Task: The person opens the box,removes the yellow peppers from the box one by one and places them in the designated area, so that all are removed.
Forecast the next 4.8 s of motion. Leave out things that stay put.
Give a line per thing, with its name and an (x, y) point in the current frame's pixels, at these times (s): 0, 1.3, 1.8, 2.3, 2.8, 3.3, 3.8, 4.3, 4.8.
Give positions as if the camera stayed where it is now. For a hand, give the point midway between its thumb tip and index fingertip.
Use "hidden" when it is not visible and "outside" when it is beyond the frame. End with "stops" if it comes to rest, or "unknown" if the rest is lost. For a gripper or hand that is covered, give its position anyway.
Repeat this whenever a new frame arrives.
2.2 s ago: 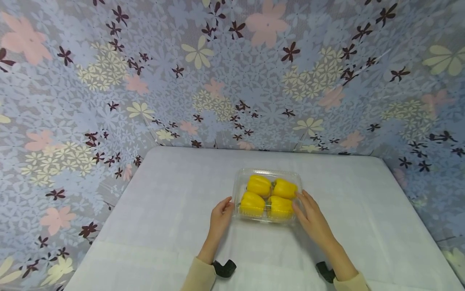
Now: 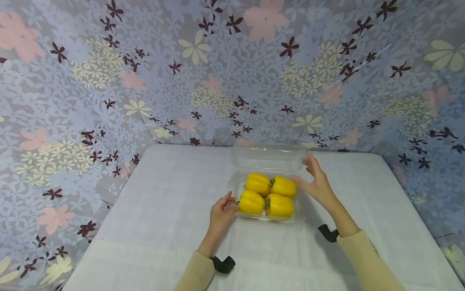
left hand: (240, 198) (239, 184) (239, 180) stops
right hand: (304, 164) (294, 157) (295, 159) (284, 168) (280, 180) (282, 181) (285, 184) (285, 183) (287, 181)

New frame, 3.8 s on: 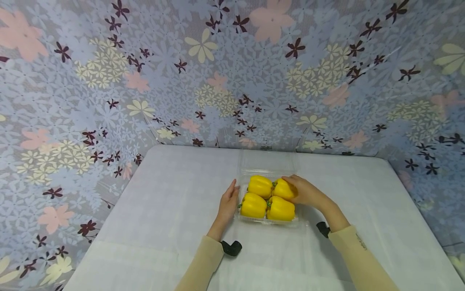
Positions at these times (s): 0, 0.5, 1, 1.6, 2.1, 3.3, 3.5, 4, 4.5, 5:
yellow bell pepper: (285, 189) (284, 189) (285, 186) (300, 179) (314, 179) (322, 194) (324, 195) stops
right hand: (289, 188) (289, 187) (292, 185) (307, 178) (321, 178) (329, 191) (331, 193) (327, 185) (288, 199) (281, 207)

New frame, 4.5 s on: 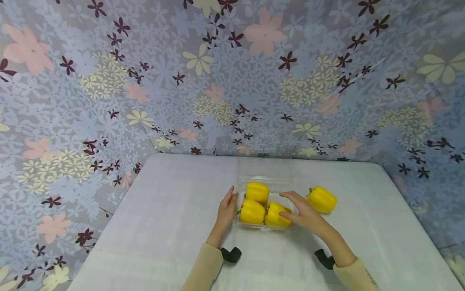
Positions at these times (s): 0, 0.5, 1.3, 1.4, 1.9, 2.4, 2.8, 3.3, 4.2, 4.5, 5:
yellow bell pepper: (278, 215) (278, 214) (277, 212) (277, 212) (278, 212) (285, 203) (305, 194) (340, 191) (350, 207) stops
right hand: (284, 203) (278, 211) (277, 209) (277, 209) (278, 208) (288, 199) (309, 189) (345, 185) (354, 199) (352, 202) (349, 197)

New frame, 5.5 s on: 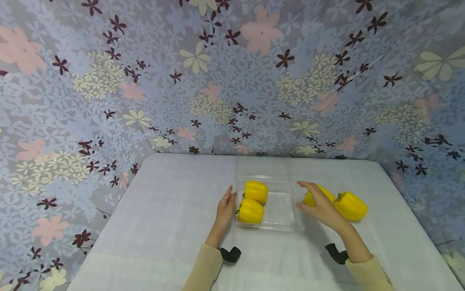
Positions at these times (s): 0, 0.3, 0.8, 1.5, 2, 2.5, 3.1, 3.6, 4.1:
yellow bell pepper: (251, 212) (251, 212) (250, 212) (249, 211) (251, 210) (258, 206) (292, 198) (316, 205) (327, 217)
right hand: (302, 192) (277, 199) (256, 208) (252, 207) (254, 205) (262, 201) (297, 192) (321, 200) (333, 211)

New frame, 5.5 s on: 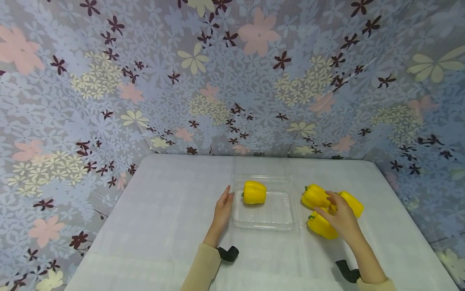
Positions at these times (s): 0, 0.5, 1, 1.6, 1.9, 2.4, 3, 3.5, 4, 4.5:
yellow bell pepper: (254, 192) (254, 192) (253, 192) (253, 194) (253, 195) (266, 191) (307, 190) (339, 201) (370, 223) (363, 234)
right hand: (323, 199) (277, 189) (254, 189) (254, 193) (255, 193) (269, 189) (311, 186) (343, 196) (376, 216) (365, 225)

